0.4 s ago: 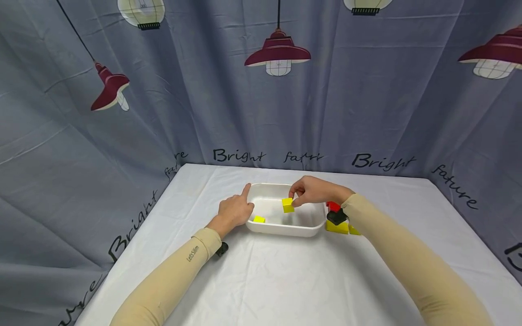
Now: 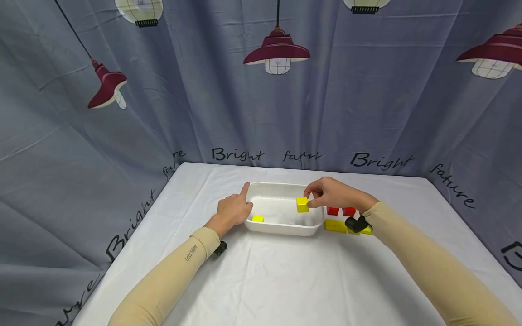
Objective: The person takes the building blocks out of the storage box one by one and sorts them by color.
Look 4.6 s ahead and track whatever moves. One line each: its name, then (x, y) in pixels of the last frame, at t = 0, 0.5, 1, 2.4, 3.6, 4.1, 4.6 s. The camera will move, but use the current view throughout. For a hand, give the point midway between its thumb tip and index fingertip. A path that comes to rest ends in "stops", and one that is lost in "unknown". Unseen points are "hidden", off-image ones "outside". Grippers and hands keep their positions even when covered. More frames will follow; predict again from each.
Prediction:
yellow cube block: (303, 205) (324, 212) (336, 223) (338, 233) stops
right hand: (313, 204) (336, 212) (349, 225) (348, 231) (305, 209) (290, 206) (279, 208)

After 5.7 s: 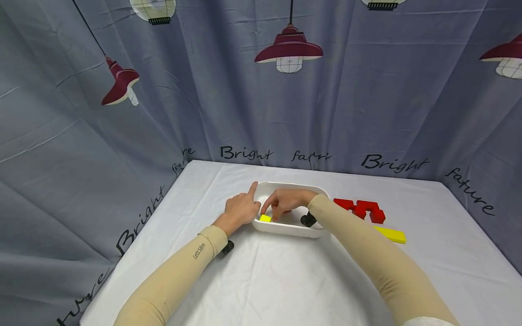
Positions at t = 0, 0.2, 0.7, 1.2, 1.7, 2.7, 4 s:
yellow cube block: (266, 219) (266, 219) (265, 219) (270, 215) (284, 209) (323, 209) (366, 235)
right hand: (274, 218) (273, 219) (274, 219) (279, 213) (294, 207) (333, 209) (378, 236)

